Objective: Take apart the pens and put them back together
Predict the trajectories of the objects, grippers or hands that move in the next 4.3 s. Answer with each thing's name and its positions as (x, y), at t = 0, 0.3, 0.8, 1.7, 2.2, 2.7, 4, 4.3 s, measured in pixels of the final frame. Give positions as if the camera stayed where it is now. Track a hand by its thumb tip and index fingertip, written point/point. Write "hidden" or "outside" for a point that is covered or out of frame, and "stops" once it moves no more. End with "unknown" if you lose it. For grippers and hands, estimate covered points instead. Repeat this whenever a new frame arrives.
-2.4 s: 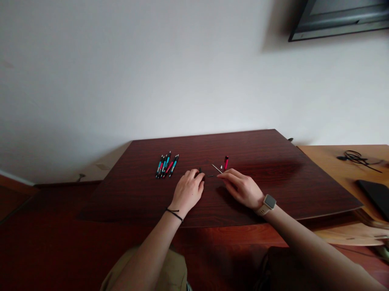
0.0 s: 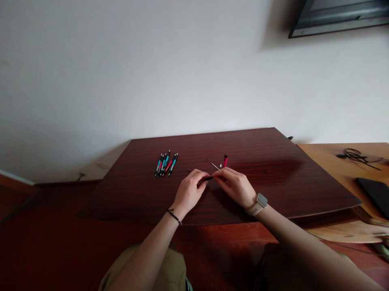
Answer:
black pen grip section: (207, 179) (210, 180) (214, 176) stops
small metal pen tip cone: (188, 171) (188, 171) hidden hidden (213, 177) stops
left hand: (206, 182)/(211, 179) (209, 183)/(214, 180) (204, 179)/(208, 172) (192, 172)/(193, 172) (211, 179)/(211, 179) (212, 179)/(210, 179) (209, 174)/(212, 179) (214, 179)/(211, 180)
right hand: (217, 179)/(213, 178) (214, 181)/(212, 176) (217, 179)/(214, 176) (219, 175)/(219, 171) (223, 172)/(225, 168) (220, 173)/(224, 171) stops

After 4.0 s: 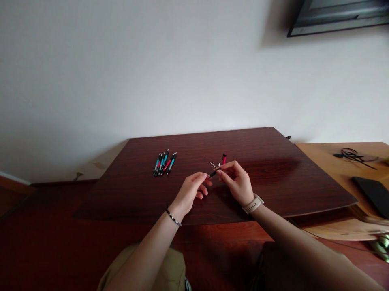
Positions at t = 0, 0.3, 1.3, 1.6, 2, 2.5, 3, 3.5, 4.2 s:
black pen grip section: (213, 174) (213, 174) (213, 175) (213, 174) (210, 169) (200, 164) (198, 163) (195, 165) (199, 166)
left hand: (208, 174)/(210, 179) (212, 179)/(209, 179) (211, 178)/(212, 178) (210, 177)/(213, 179) (206, 174)/(206, 174) (198, 169)/(197, 169) (195, 169)/(194, 168) stops
right hand: (218, 172)/(222, 170) (218, 172)/(222, 170) (218, 173)/(217, 168) (218, 173)/(218, 172) (228, 165)/(226, 162) (224, 170)/(224, 169) (224, 173)/(225, 176) (226, 167)/(224, 166) (231, 165)/(227, 165)

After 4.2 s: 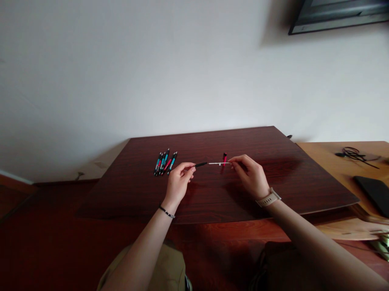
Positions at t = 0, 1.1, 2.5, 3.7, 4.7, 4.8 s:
black pen grip section: (201, 164) (204, 167) (211, 173) (216, 183) hidden hidden
thin white ink refill: (220, 163) (220, 165) (223, 171) (227, 172) (215, 168) (215, 168)
left hand: (195, 169)/(195, 166) (197, 170)/(198, 167) (204, 175)/(205, 174) (220, 184)/(221, 184) (213, 175)/(214, 183) (213, 175)/(214, 183)
right hand: (234, 163)/(230, 163) (233, 165)/(228, 166) (227, 172)/(224, 169) (224, 172)/(223, 167) (223, 162)/(224, 153) (223, 161)/(223, 155)

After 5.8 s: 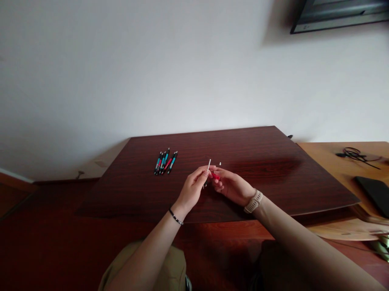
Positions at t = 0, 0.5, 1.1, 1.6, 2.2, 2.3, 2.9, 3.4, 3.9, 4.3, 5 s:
pink pen upper barrel: (215, 176) (214, 173) (208, 178) (209, 175) (210, 172) (210, 171) (213, 173) (214, 174) (215, 175) (222, 168) (220, 166)
small white pen click piece: (220, 163) (220, 163) hidden hidden (218, 168) (218, 169) (214, 170) hidden hidden hidden hidden
left hand: (208, 171)/(214, 176) (210, 173)/(215, 176) (202, 177)/(207, 186) (204, 174)/(209, 183) (205, 172)/(212, 174) (206, 171)/(212, 172) (210, 172)/(214, 173) (210, 174)/(216, 173) (209, 176)/(213, 186) (211, 175)/(215, 184) (209, 176)/(212, 182)
right hand: (214, 173)/(210, 173) (217, 167)/(214, 162) (222, 170)/(215, 163) (222, 165)/(217, 163) (222, 166)/(220, 165) (222, 167)/(219, 165) (220, 175)/(216, 174) (217, 177)/(215, 175) (218, 179)/(214, 172) (223, 171)/(220, 169) (223, 168)/(218, 167)

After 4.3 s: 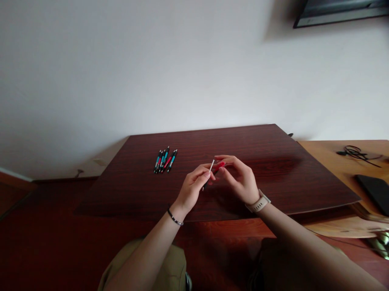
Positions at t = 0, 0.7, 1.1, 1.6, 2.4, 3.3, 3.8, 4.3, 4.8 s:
black pen grip section: (205, 184) (200, 178) (198, 177) (201, 176) (205, 173) (211, 174) stops
small metal pen tip cone: (203, 189) hidden hidden hidden (197, 176) hidden hidden hidden hidden
left hand: (211, 173)/(214, 183) (208, 174)/(211, 180) (206, 173)/(210, 180) (209, 175)/(211, 172) (209, 175)/(208, 170) (214, 177)/(212, 177) stops
right hand: (222, 169)/(219, 167) (223, 166)/(218, 165) (223, 167)/(218, 166) (219, 170)/(220, 159) (221, 167)/(224, 158) (223, 165)/(232, 159) (222, 166)/(228, 156) (223, 166)/(232, 159) (223, 166)/(232, 157)

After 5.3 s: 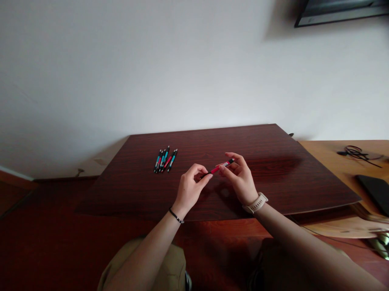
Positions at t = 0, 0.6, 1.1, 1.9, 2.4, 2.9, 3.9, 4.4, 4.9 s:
black pen grip section: (207, 175) (209, 172) (206, 172) (207, 169) stops
left hand: (211, 175)/(207, 175) (209, 172)/(209, 176) (210, 174)/(207, 172) (200, 164)/(204, 176) (206, 171)/(203, 168) (205, 170)/(204, 170) stops
right hand: (221, 167)/(227, 156) (223, 165)/(228, 157) (221, 165)/(225, 164) (223, 164)/(227, 164) (223, 164)/(228, 164) (222, 164)/(227, 164) (223, 164)/(228, 163) (223, 164)/(230, 160) (222, 164)/(228, 163)

